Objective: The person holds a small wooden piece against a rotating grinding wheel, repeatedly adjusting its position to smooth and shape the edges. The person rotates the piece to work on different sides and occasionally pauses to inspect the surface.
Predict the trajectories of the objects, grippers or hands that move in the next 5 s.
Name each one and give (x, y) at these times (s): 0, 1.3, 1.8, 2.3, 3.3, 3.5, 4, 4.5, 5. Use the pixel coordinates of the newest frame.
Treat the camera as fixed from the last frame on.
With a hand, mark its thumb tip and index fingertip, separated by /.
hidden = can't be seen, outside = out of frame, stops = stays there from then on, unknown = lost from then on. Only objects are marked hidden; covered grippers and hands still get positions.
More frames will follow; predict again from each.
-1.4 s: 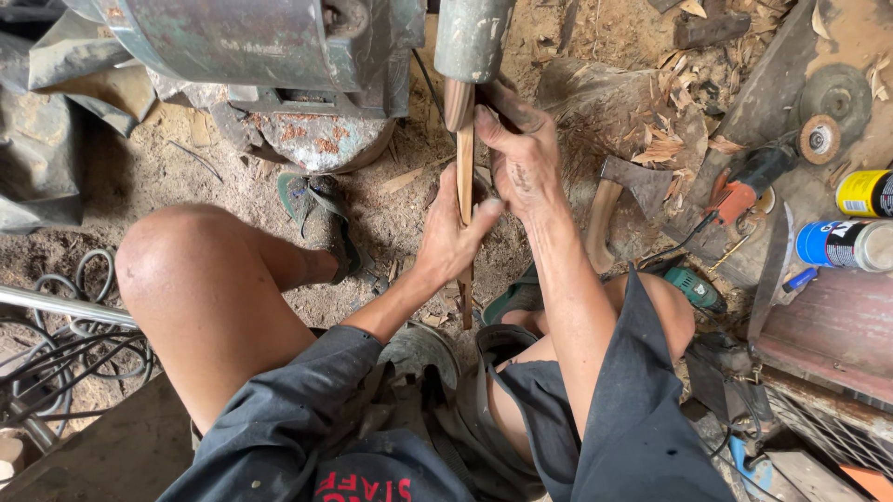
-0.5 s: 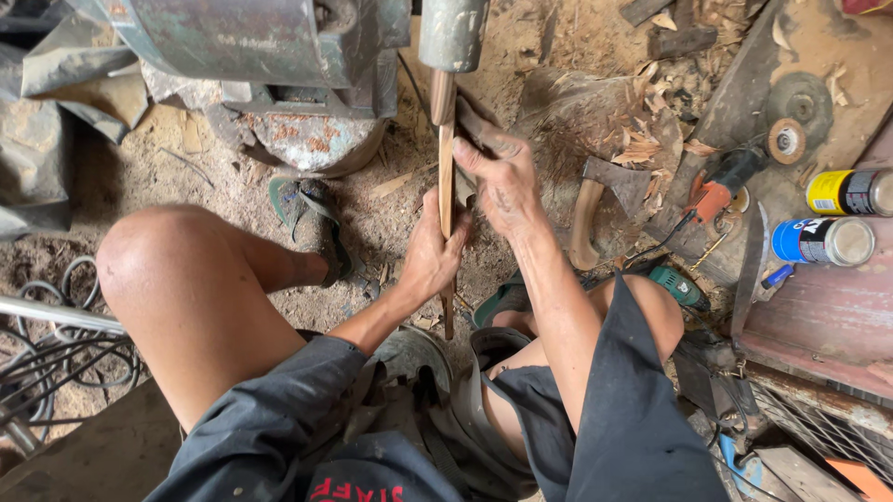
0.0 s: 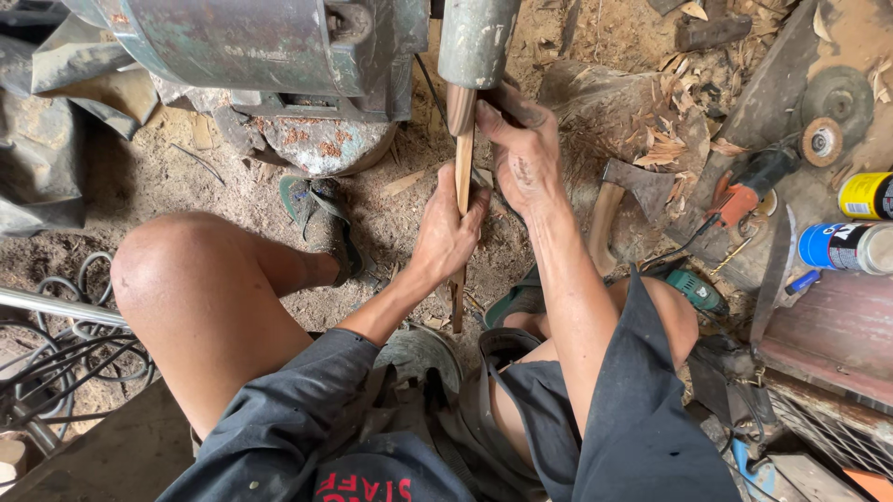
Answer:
long carved wooden piece: (462, 202) (498, 223) (462, 215) (461, 212) (462, 210) (460, 218) (459, 227) stops
left hand: (479, 194)/(469, 183) (519, 253)/(476, 202) (487, 213)/(473, 181) (482, 212)/(470, 177) (485, 206)/(474, 177) (494, 202)/(471, 184) (460, 186)/(473, 198) (476, 173)/(479, 182) (473, 213)/(472, 201)
right hand: (481, 118)/(476, 99) (549, 171)/(549, 116) (482, 143)/(476, 94) (473, 134)/(463, 106) (476, 138)/(467, 103) (474, 147)/(463, 115) (476, 147)/(468, 115) (474, 130)/(460, 109) (472, 172)/(469, 124)

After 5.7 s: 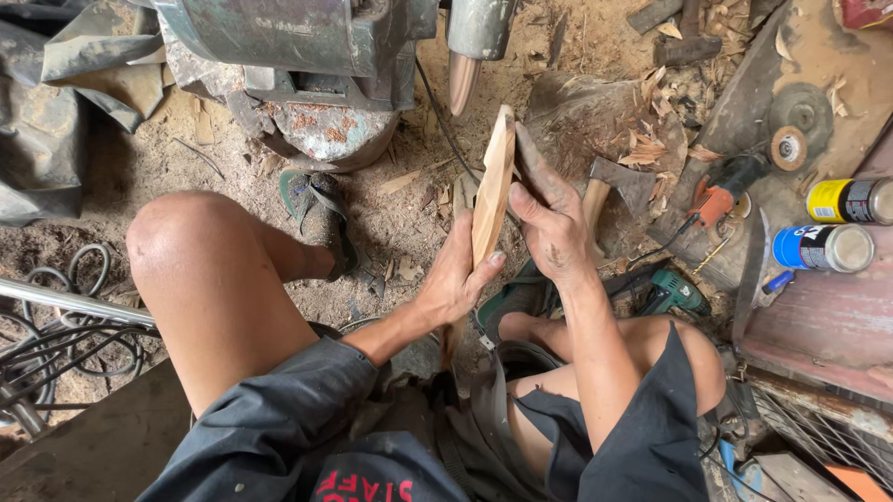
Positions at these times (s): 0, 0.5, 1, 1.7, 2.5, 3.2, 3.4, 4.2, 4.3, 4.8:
long carved wooden piece: (486, 230) (467, 228) (462, 216) (462, 206) (487, 206) (498, 211) (483, 212) (466, 206) (466, 206) (467, 218)
left hand: (503, 256)/(485, 222) (484, 240)/(469, 202) (476, 209)/(470, 194) (481, 171)/(475, 171) (512, 230)/(471, 192) (508, 246)/(481, 184) (500, 236)/(479, 194) (489, 195)/(475, 186) (489, 191)/(474, 184) (487, 219)/(473, 197)
right hand: (513, 189)/(514, 131) (484, 170)/(484, 124) (480, 140)/(474, 105) (483, 110)/(472, 93) (529, 140)/(519, 94) (542, 179)/(553, 127) (528, 153)/(511, 118) (491, 120)/(474, 112) (492, 119)/(478, 113) (489, 135)/(482, 103)

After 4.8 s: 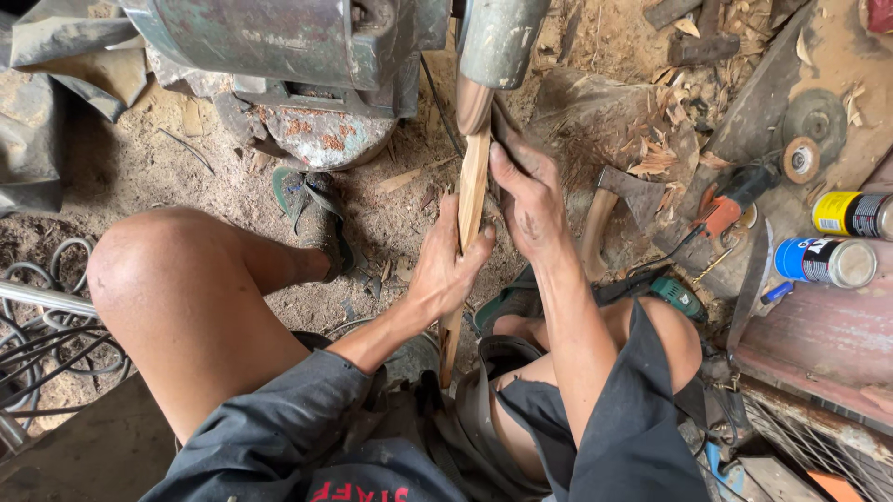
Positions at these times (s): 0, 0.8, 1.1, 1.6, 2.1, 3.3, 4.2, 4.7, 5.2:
long carved wooden piece: (467, 230) (465, 207) (464, 204) (472, 233) (497, 247) (468, 235) (468, 248) (468, 237) (487, 254)
left hand: (489, 232)/(474, 205) (493, 194)/(478, 172) (491, 197)/(476, 173) (505, 239)/(477, 220) (481, 208)/(465, 193) (447, 161)/(477, 194) (446, 172)/(478, 202) (445, 159)/(474, 189) (461, 199)/(480, 213)
right hand: (495, 145)/(487, 106) (492, 113)/(481, 115) (488, 113)/(473, 103) (508, 144)/(491, 112) (541, 152)/(540, 103) (489, 113)/(476, 113) (490, 122)/(474, 99) (489, 106)/(474, 85) (529, 155)/(503, 129)

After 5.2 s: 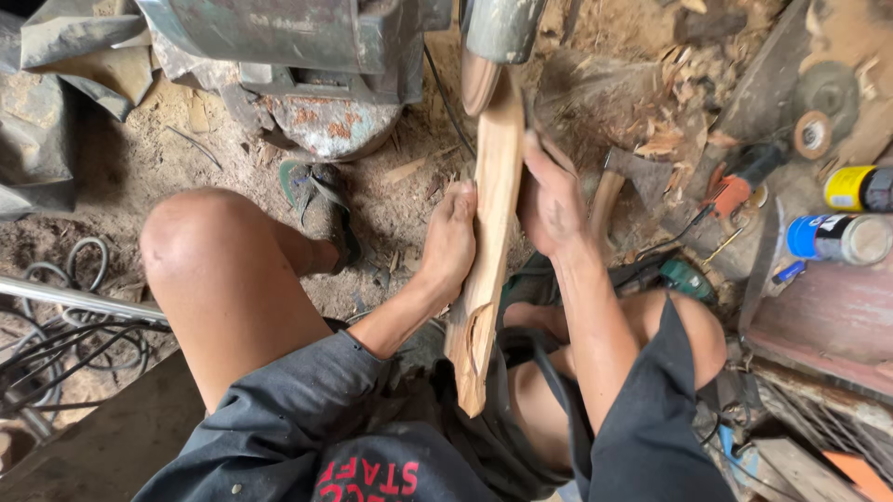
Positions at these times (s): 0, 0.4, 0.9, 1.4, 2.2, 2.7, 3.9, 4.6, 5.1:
long carved wooden piece: (491, 237) (533, 185) (481, 169) (477, 165) (481, 167) (494, 134) (512, 118) (494, 122) (492, 132)
left hand: (464, 184)/(483, 197) (529, 242)/(496, 211) (460, 185)/(469, 175) (452, 170)/(488, 202) (457, 190)/(485, 208) (468, 148)/(492, 160) (467, 149)/(488, 150) (461, 121)/(486, 115) (461, 138)/(488, 144)
right hand: (530, 135)/(503, 112) (596, 101)/(549, 94) (507, 76)/(486, 70) (498, 98)/(485, 110) (498, 96)/(479, 87) (520, 50)/(499, 54) outside/(519, 8) outside (543, 1)/(503, 8)

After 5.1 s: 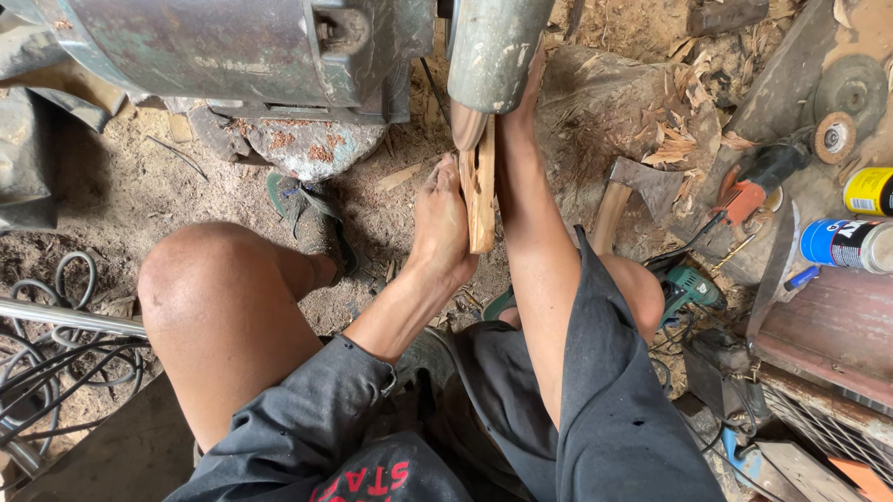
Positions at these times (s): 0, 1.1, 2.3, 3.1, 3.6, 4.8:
long carved wooden piece: (481, 153) (475, 158) (505, 171) (467, 162) (459, 175) (456, 239)
left hand: (447, 162)/(477, 168) (446, 185)/(484, 200) (448, 237)/(462, 237) (445, 171)/(482, 182) (439, 197)/(471, 208) (434, 263)/(462, 282)
right hand: (536, 9)/(492, 15) (511, 41)/(533, 3) (576, 89)/(528, 68) (496, 42)/(498, 25) (474, 59)/(458, 82) (475, 155)/(461, 132)

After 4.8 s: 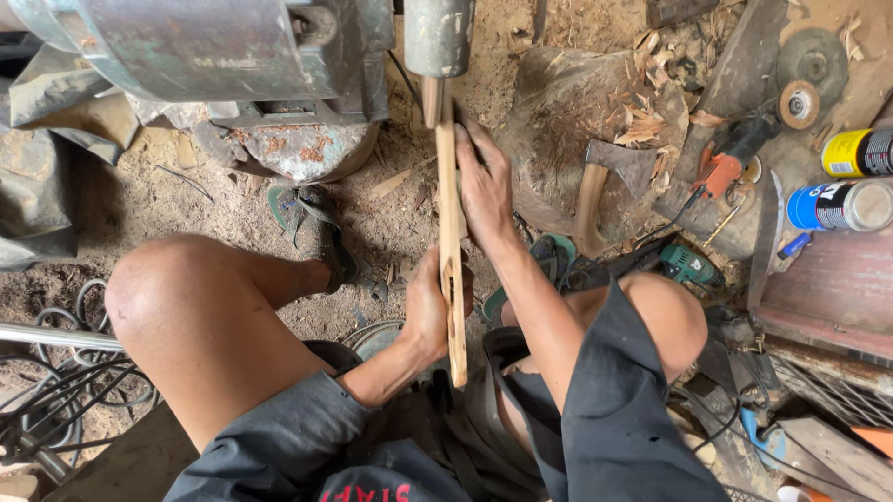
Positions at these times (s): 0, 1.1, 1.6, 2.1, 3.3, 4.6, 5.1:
left hand: (430, 249)/(458, 265) (424, 221)/(454, 239) (433, 232)/(460, 253) (435, 257)/(464, 278) (441, 250)/(468, 270) (440, 205)/(462, 232) (433, 214)/(460, 244)
right hand: (461, 146)/(448, 129) (446, 102)/(442, 88) (454, 123)/(435, 118) (456, 161)/(437, 146) (480, 146)/(476, 101) (462, 138)/(457, 104) (457, 163)/(453, 125)

